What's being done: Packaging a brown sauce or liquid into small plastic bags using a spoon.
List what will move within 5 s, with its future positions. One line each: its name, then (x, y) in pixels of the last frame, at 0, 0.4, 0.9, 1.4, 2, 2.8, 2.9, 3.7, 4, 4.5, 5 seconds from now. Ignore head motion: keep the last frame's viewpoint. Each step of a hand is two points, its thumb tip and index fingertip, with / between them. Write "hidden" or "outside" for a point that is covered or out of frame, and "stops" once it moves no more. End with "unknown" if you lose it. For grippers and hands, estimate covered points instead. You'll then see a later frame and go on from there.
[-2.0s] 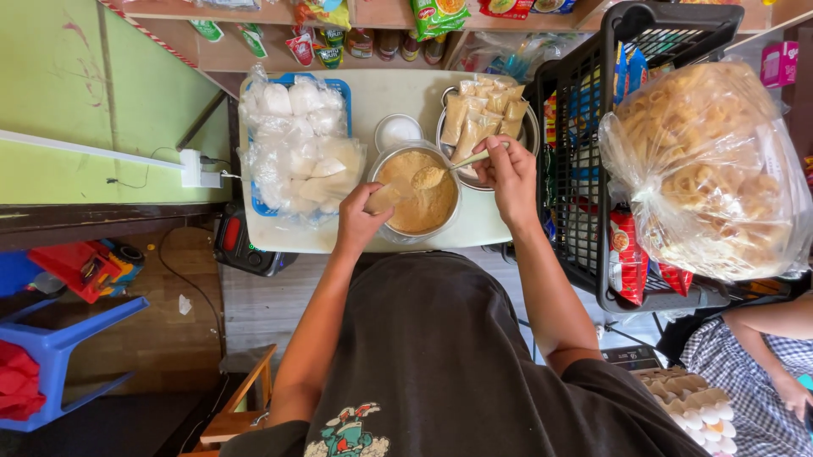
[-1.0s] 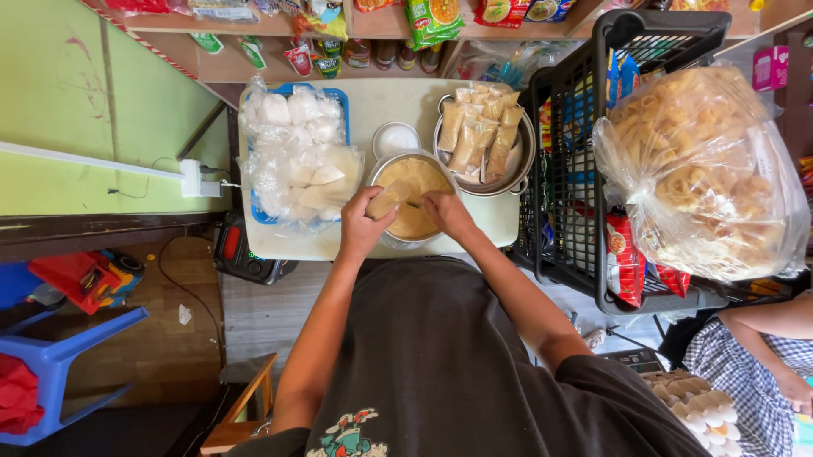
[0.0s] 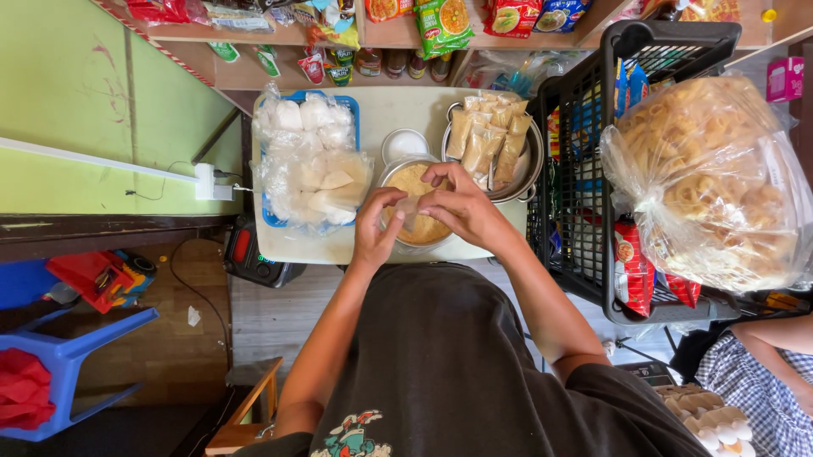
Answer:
small clear plastic bag: (405, 211) (428, 190) (406, 195) (422, 190) (422, 221) (417, 189) (418, 189) (424, 210) (432, 206) (431, 222) (446, 226)
left hand: (402, 210)/(403, 193) (413, 196)/(410, 190) (406, 198)/(397, 184) (412, 199)/(411, 190) (403, 204)/(414, 204) (421, 205)/(413, 181) (423, 206)/(413, 181) (377, 189)/(430, 190) (417, 215)/(428, 192) (423, 235)/(421, 214) (430, 218)/(427, 204)
right hand: (423, 215)/(421, 209) (439, 205)/(445, 171) (416, 204)/(414, 197) (428, 198)/(424, 193) (436, 199)/(432, 205) (428, 216)/(425, 183) (424, 218)/(419, 189) (448, 209)/(435, 192) (449, 222)/(443, 186) (441, 223)/(433, 213) (453, 247)/(443, 226)

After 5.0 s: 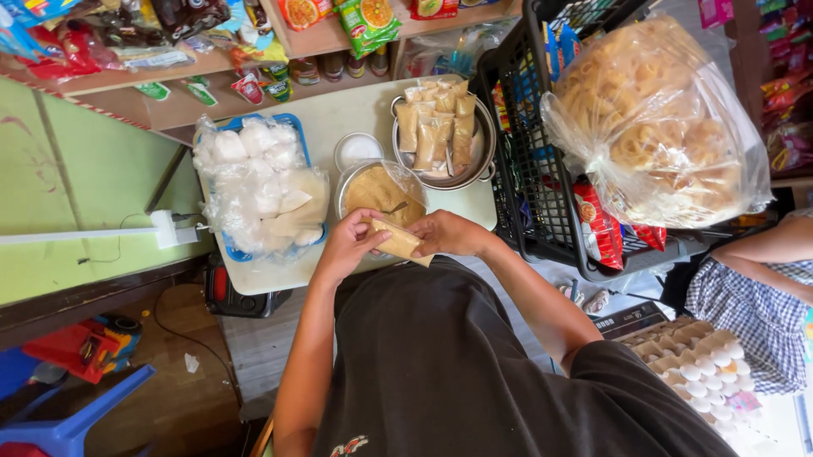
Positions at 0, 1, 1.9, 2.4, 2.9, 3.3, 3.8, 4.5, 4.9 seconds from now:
small clear plastic bag: (399, 241) (458, 134) (458, 145) stops
small clear plastic bag: hidden hidden hidden (302, 243) (316, 234) (343, 247) (357, 225) (371, 221) (377, 221)
left hand: (386, 233)/(381, 218) (351, 237)/(347, 224) (305, 238)/(304, 218) (300, 242)/(291, 234) (312, 239)/(307, 249) (332, 237)/(327, 241) (337, 226)/(333, 229) (329, 238)/(326, 237) (382, 230)/(375, 214)
right hand: (415, 256)/(402, 237) (455, 146)/(460, 139) (416, 189)/(415, 186) (401, 209)/(400, 205) (361, 237)/(350, 203) (369, 220)/(353, 211) (385, 227)/(380, 227) (416, 186)/(418, 201) (393, 203)/(399, 207)

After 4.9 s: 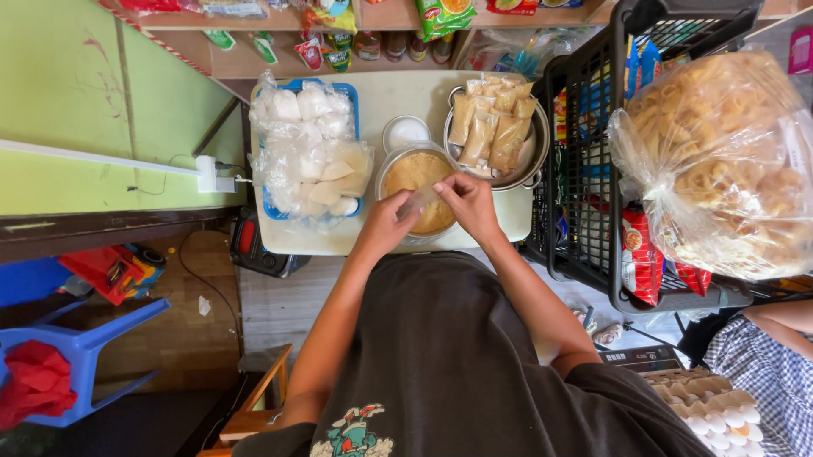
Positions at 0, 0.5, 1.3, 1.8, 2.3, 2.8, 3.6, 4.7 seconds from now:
metal spoon: (435, 200) (435, 200) (435, 200) (435, 200) (435, 200) (423, 201) (417, 186) (435, 178)
small clear plastic bag: (418, 202) (411, 203) (427, 194) (419, 202) (398, 204) (375, 202) (362, 206) (382, 206)
left hand: (422, 211)/(418, 194) (416, 221)/(410, 211) (387, 218)/(385, 212) (421, 232)/(408, 192) (397, 221)/(389, 204) (378, 215)/(366, 205) (365, 217)/(355, 208) (376, 216)/(368, 202)
right hand: (437, 187)/(442, 192) (429, 211)/(433, 192) (462, 183)/(465, 183) (440, 207)/(443, 199) (453, 181)/(458, 181) (425, 199)/(426, 193) (415, 183)/(413, 183) (466, 156)/(455, 164)

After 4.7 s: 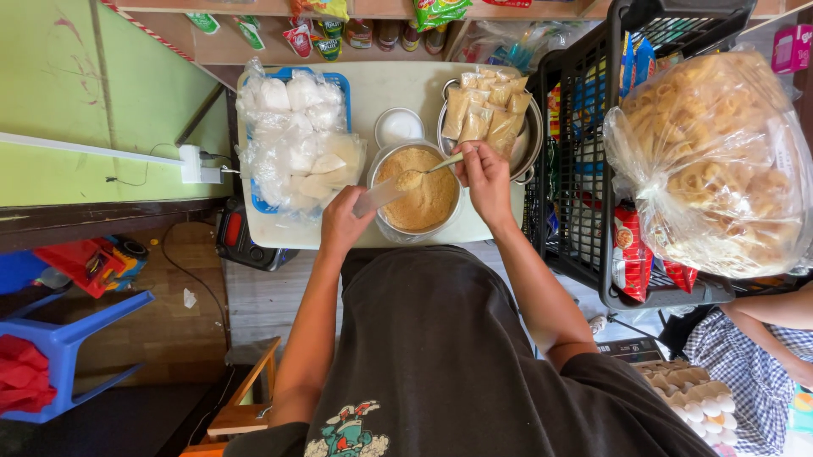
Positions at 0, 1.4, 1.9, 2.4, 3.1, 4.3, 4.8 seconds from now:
metal spoon: (433, 169) (428, 186) (446, 172) (404, 194) (425, 186) (420, 182) (442, 171)
right hand: (467, 146)/(455, 155) (438, 171)/(433, 177) (483, 148)/(469, 156) (425, 191)/(420, 185) (432, 174)/(431, 174) (434, 172)/(429, 171) (482, 158)/(472, 160)

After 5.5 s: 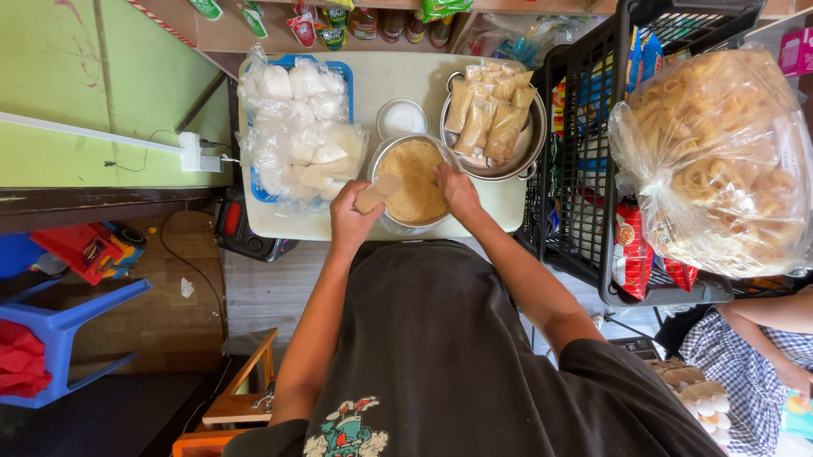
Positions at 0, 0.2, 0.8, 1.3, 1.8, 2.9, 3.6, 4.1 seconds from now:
metal spoon: (436, 182) (430, 184) (455, 170) (434, 179) (445, 169) (442, 170) (432, 177) (402, 196)
small clear plastic bag: (376, 193) (376, 193) (387, 194) (393, 195) (389, 192) (384, 195) stops
right hand: (437, 169)/(441, 174) (430, 174)/(429, 177) (487, 148)/(473, 158) (459, 161)/(447, 170) (492, 160)/(477, 162) (469, 149)/(455, 158) (456, 156)/(446, 165) (413, 202)/(408, 194)

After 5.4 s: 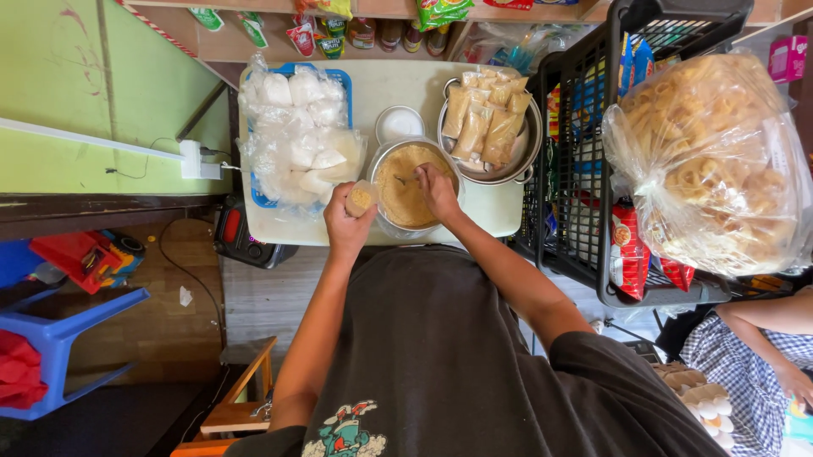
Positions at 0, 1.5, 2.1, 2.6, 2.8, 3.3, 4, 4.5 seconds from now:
metal spoon: (409, 179) (417, 180) (425, 175) (408, 185) (408, 188) (434, 176) (394, 199) (438, 166)
small clear plastic bag: (360, 198) (384, 195) (377, 196) (346, 208) (343, 211) (362, 204) (381, 202) (377, 197)
left hand: (376, 204)/(357, 187) (390, 205)/(375, 185) (386, 204)/(371, 184) (360, 208)/(342, 195) (357, 213)/(338, 198) (372, 209)/(355, 192) (390, 209)/(375, 188) (387, 205)/(371, 184)
right hand: (419, 169)/(418, 171) (436, 164)/(432, 168) (471, 165)/(460, 167) (416, 174)/(413, 175) (415, 177)/(414, 182) (463, 156)/(451, 164) (410, 201)/(407, 196) (490, 152)/(475, 156)

